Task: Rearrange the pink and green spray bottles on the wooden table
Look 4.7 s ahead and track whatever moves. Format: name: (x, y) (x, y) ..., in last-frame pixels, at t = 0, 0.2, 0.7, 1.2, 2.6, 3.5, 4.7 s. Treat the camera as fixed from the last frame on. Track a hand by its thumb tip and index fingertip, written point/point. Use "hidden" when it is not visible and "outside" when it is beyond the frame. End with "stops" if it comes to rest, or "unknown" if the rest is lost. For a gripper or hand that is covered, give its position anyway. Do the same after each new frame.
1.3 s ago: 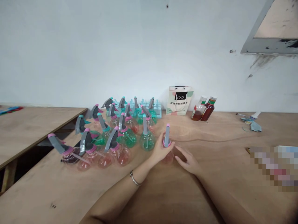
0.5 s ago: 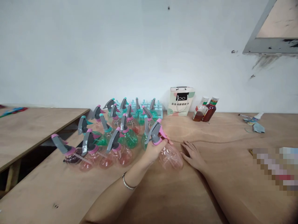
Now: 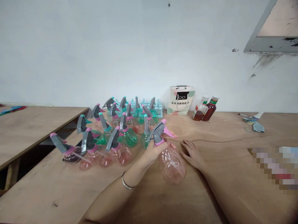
pink spray bottle: (170, 161) (170, 160) (167, 157) (168, 159) (163, 162) (181, 142) (177, 145)
left hand: (174, 141)/(173, 140) (174, 143)/(173, 140) (169, 139)/(167, 137) (172, 139)/(169, 139) (163, 173)/(154, 154) (149, 143)/(133, 133) (154, 145)/(143, 134)
right hand: (181, 151)/(180, 144) (181, 152)/(181, 144) (181, 152)/(180, 144) (181, 151)/(180, 144) (180, 155)/(180, 141) (181, 128)/(177, 126) (177, 128)/(176, 129)

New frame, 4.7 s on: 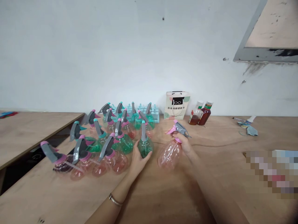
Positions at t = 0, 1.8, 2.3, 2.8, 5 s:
pink spray bottle: (171, 152) (198, 134) (206, 128) (207, 124) (207, 124)
green spray bottle with teal collar: (145, 146) (147, 147) (147, 147) (149, 148) (174, 160)
pink spray bottle: (148, 128) (148, 128) (148, 128) (148, 128) (148, 143)
left hand: (150, 151)/(139, 139) (151, 153)/(141, 141) (151, 153)/(142, 140) (153, 154)/(144, 141) (154, 145)/(146, 137)
right hand: (172, 134)/(171, 135) (199, 125)/(200, 120) (201, 128)/(214, 129) unknown

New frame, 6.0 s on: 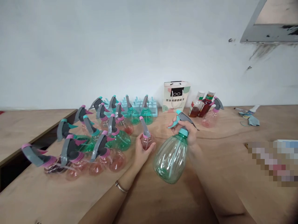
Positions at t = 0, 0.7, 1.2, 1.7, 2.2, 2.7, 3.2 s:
green spray bottle with teal collar: (172, 156) (221, 129) (222, 128) stops
pink spray bottle: (147, 140) (146, 141) (147, 141) (152, 143) (160, 155) (173, 149) (172, 155)
left hand: (153, 143)/(144, 133) (153, 143)/(144, 134) (153, 143)/(144, 134) (159, 147)/(148, 134) (149, 155)/(155, 144) (154, 119)/(143, 110) (152, 121)/(147, 114)
right hand: (178, 120)/(176, 121) (230, 109)/(231, 109) (218, 122)/(229, 121) (210, 112)/(214, 102) (155, 134)/(153, 130) (174, 116)/(164, 116) (172, 119)/(165, 121)

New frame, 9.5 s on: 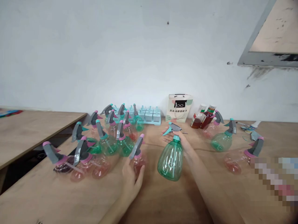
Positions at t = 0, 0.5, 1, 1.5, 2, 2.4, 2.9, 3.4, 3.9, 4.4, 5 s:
green spray bottle with teal collar: (171, 158) (172, 159) (171, 158) (170, 162) (168, 160) (168, 161) (174, 144) (195, 136) (198, 129) stops
pink spray bottle: (138, 162) (146, 147) (145, 147) (145, 147) (145, 147) (145, 147) (145, 147) (145, 146) (146, 148) (156, 154) (164, 158)
left hand: (143, 162)/(136, 151) (148, 151)/(141, 140) (147, 151)/(140, 140) (147, 150)/(141, 139) (147, 151)/(140, 139) (147, 150)/(141, 138) (147, 150)/(141, 139) (147, 151)/(141, 139) (151, 154)/(139, 139) (161, 165)/(149, 144) (127, 146)/(114, 139)
right hand: (172, 131)/(167, 128) (171, 134)/(169, 134) (171, 133)/(169, 133) (167, 134)/(164, 136) (167, 133)/(167, 136) (167, 136)/(165, 139) (179, 127)/(180, 125) (197, 127)/(203, 124) (194, 130)/(209, 126) (151, 151)/(154, 132) (168, 129)/(168, 133)

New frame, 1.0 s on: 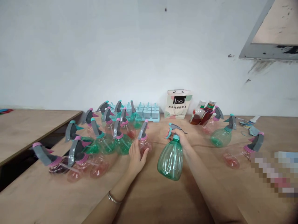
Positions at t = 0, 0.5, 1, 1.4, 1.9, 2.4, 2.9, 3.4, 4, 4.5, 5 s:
green spray bottle with teal collar: (171, 157) (170, 162) (168, 160) (169, 162) (174, 143) (195, 133) (198, 126) stops
pink spray bottle: (144, 145) (144, 145) (144, 145) (144, 145) (144, 145) (144, 144) (145, 146) (155, 151) (164, 157) (164, 162) (163, 160)
green spray bottle with pink collar: (123, 144) (123, 144) (123, 144) (123, 144) (123, 144) (123, 144) (123, 144) (123, 144) (123, 144) (122, 143) (137, 147)
left hand: (146, 149)/(139, 138) (146, 148)/(139, 137) (146, 149)/(139, 137) (146, 148)/(139, 136) (146, 148)/(139, 136) (146, 149)/(140, 137) (150, 152)/(138, 137) (161, 162)/(148, 141) (125, 145)/(111, 138) (130, 141)/(114, 135) (143, 148)/(134, 139)
right hand: (170, 130)/(168, 131) (167, 131)/(164, 133) (166, 131)/(166, 133) (167, 134)/(165, 137) (179, 124)/(180, 122) (196, 124)/(203, 120) (194, 127)/(209, 123) (151, 149)/(153, 129) (168, 127)/(167, 131) (166, 128)/(167, 134) (168, 126)/(167, 132)

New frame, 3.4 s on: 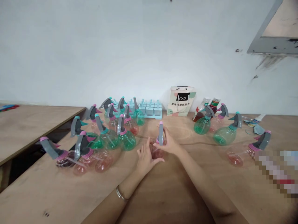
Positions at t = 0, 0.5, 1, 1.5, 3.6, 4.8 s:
pink spray bottle: (158, 148) (168, 154) (168, 159) (167, 157) (212, 139) (212, 139)
green spray bottle with pink collar: (127, 140) (127, 140) (126, 139) (140, 143) (143, 145) (170, 166)
left hand: (163, 159)/(151, 138) (129, 141)/(115, 134) (133, 138)/(118, 131) (146, 144)/(137, 135) (149, 147)/(140, 137) (138, 124)/(129, 118)
right hand: (154, 145)/(157, 126) (172, 123)/(171, 128) (170, 125)/(171, 131) (172, 123)/(171, 128) unknown

